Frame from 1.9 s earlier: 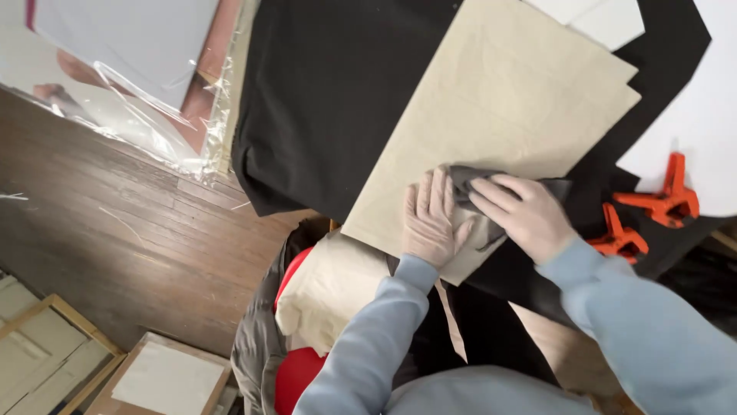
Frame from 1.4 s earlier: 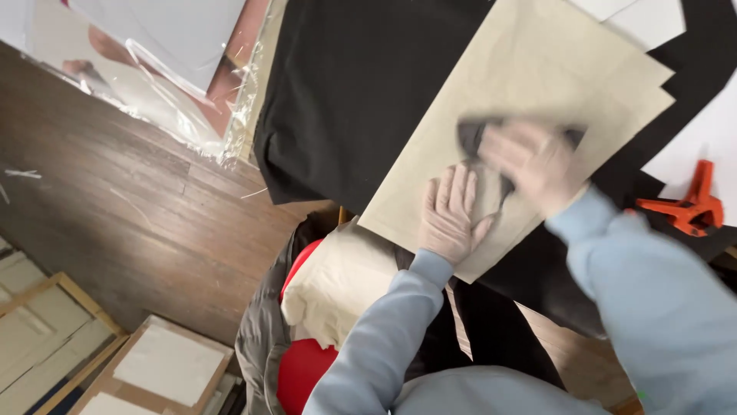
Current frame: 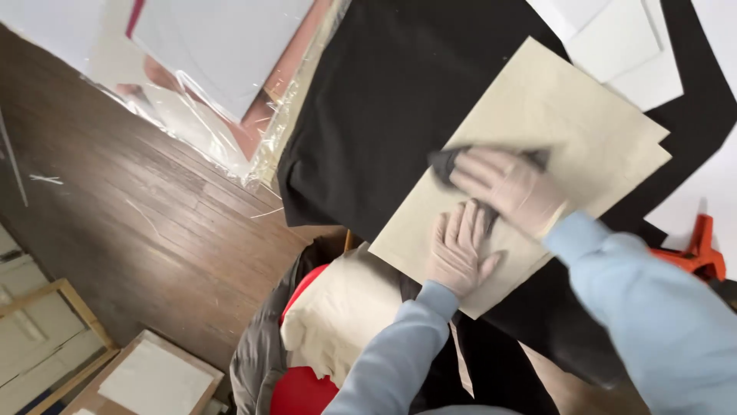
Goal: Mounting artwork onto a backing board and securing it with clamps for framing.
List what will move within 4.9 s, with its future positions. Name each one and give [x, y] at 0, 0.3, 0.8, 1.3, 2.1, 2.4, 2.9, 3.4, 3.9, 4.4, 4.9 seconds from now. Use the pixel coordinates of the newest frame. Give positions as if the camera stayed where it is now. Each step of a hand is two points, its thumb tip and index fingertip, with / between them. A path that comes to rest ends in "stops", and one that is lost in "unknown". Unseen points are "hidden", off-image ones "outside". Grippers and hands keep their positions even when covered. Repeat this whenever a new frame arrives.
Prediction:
dark gray cloth: [478, 171] [490, 135] [493, 134] [549, 160] [696, 228] [722, 218] [710, 229] stops
folded beige cover sheet: [524, 173] [524, 173] [524, 173] [524, 173] [524, 173] [522, 178] [348, 98] [360, 113] stops
red portrait print on board: hidden hidden hidden hidden hidden hidden [500, 181] [519, 188] [523, 209] [524, 216] [522, 228]
left hand: [501, 249]/[478, 203] [499, 247]/[476, 202] [494, 250]/[471, 204] [489, 253]/[466, 206] [452, 216]/[423, 186] [430, 193]/[406, 155] [270, 104]/[268, 86] [468, 188]/[448, 148] [442, 193]/[443, 171] [427, 206]/[429, 183] [426, 215]/[427, 191]
right hand: [484, 178]/[473, 159] [487, 156]/[459, 142] [495, 154]/[472, 132] [537, 202]/[527, 167] [681, 258]/[692, 227] [677, 274]/[701, 242] [530, 266]/[552, 236] [542, 261]/[560, 234] [584, 278]/[585, 252] [578, 293]/[584, 269] [572, 306]/[583, 287]

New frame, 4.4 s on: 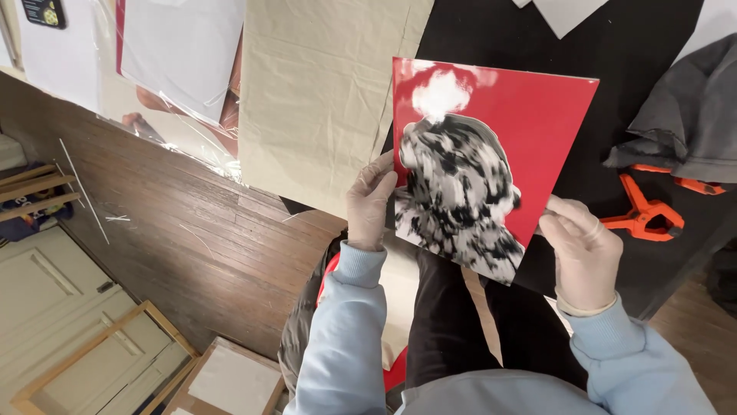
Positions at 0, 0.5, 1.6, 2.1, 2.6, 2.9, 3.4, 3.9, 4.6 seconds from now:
red portrait print on board: [481, 161] [480, 172] [485, 163] [472, 203] [474, 228] [462, 190] [483, 141] [456, 144] [456, 144]
left hand: [392, 174]/[391, 154] [392, 183]/[390, 161] [384, 195]/[385, 168] [372, 223]/[376, 197] [398, 242]/[387, 200] [410, 203]/[392, 173] [435, 158]/[406, 119] outside outside
right hand: [544, 222]/[543, 197] [542, 235]/[545, 214] [567, 202]/[562, 176] [570, 221]/[563, 185] [565, 237]/[552, 201] [527, 209]/[525, 187] [535, 179]/[546, 171] outside outside

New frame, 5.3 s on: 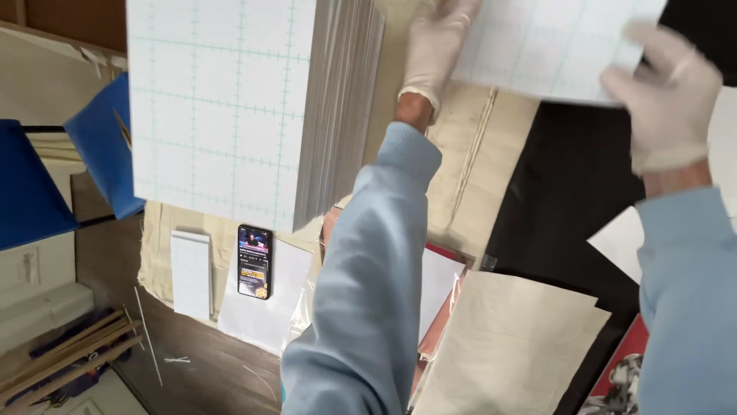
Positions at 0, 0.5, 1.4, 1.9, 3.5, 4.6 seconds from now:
red portrait print on board: [620, 375] [620, 375] [620, 375] [630, 352] [598, 95] [521, 40]
thin white release paper with grid: [553, 40] [534, 27] [495, 20] [495, 20] [495, 20] hidden
left hand: outside [459, 7]/[456, 7] [470, 47]/[449, 5] [611, 397]/[591, 358] [494, 133]/[487, 88] [467, 19]/outside
right hand: [604, 74]/[628, 31] [584, 35]/[610, 14] [663, 179]/[681, 160] [659, 404]/[685, 399] [655, 188]/[685, 138] unknown

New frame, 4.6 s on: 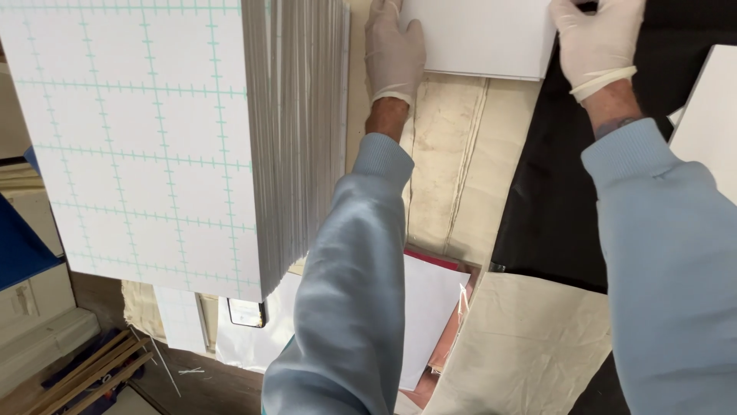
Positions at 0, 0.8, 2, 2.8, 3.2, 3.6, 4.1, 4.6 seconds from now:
red portrait print on board: [478, 32] [480, 8] [352, 27] stops
white backing board with green grid: [140, 133] [140, 133] [140, 133] [140, 153] [133, 143] [119, 135] [149, 124] [165, 127]
left hand: [412, 22]/outside [436, 70]/outside [67, 286]/[89, 295] [137, 212]/[164, 211] [144, 197]/[172, 216] [88, 219]/[57, 230] [119, 204]/[64, 205] [105, 208]/[94, 203]

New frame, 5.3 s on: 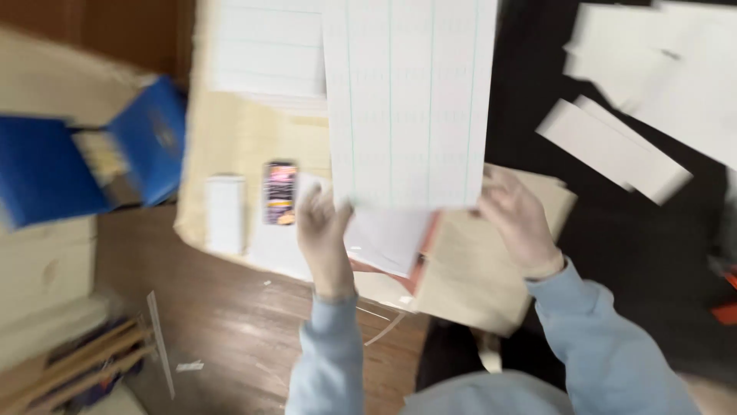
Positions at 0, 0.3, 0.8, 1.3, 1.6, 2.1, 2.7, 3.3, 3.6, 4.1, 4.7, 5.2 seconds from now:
white backing board with green grid: [409, 98] [597, 277] [620, 277] [609, 303] [596, 303] [618, 298] [660, 329] [637, 316] [636, 316] [629, 326] stops
left hand: [347, 207]/[324, 189] [523, 341]/[519, 321] [561, 355]/[558, 326] [568, 383]/[568, 343] [556, 367]/[542, 339] [556, 348]/[552, 327] [577, 359]/[582, 336] [568, 351]/[576, 336] [567, 351]/[578, 338] [565, 352]/[576, 336] [592, 363]/[600, 340] [601, 367]/[604, 338]
right hand: [478, 202]/[477, 180] [636, 368]/[636, 349] [641, 397]/[637, 392] [569, 323]/[563, 319] [561, 290]/[555, 286] [569, 297]/[566, 291] [665, 401]/[664, 388] [627, 369]/[658, 349] [628, 368]/[653, 351] [628, 370]/[654, 356] [626, 372]/[639, 358] [622, 370]/[638, 358]

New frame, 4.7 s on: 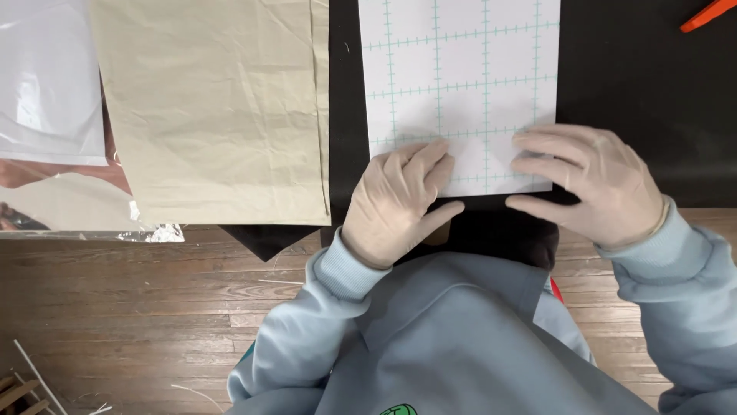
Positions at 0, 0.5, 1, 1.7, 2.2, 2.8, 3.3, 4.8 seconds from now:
left hand: [454, 204]/[444, 153] [473, 205]/[455, 150] [473, 204]/[457, 149] [474, 201]/[456, 151] [474, 197]/[457, 151] [442, 202]/[439, 156] [443, 199]/[438, 161] [482, 249]/[468, 190]
right hand: [514, 199]/[519, 160] [511, 199]/[521, 162] [513, 204]/[520, 161] [511, 194]/[521, 161] [511, 193]/[513, 175] [510, 186]/[515, 167] [511, 185]/[518, 170] [510, 175]/[520, 162]

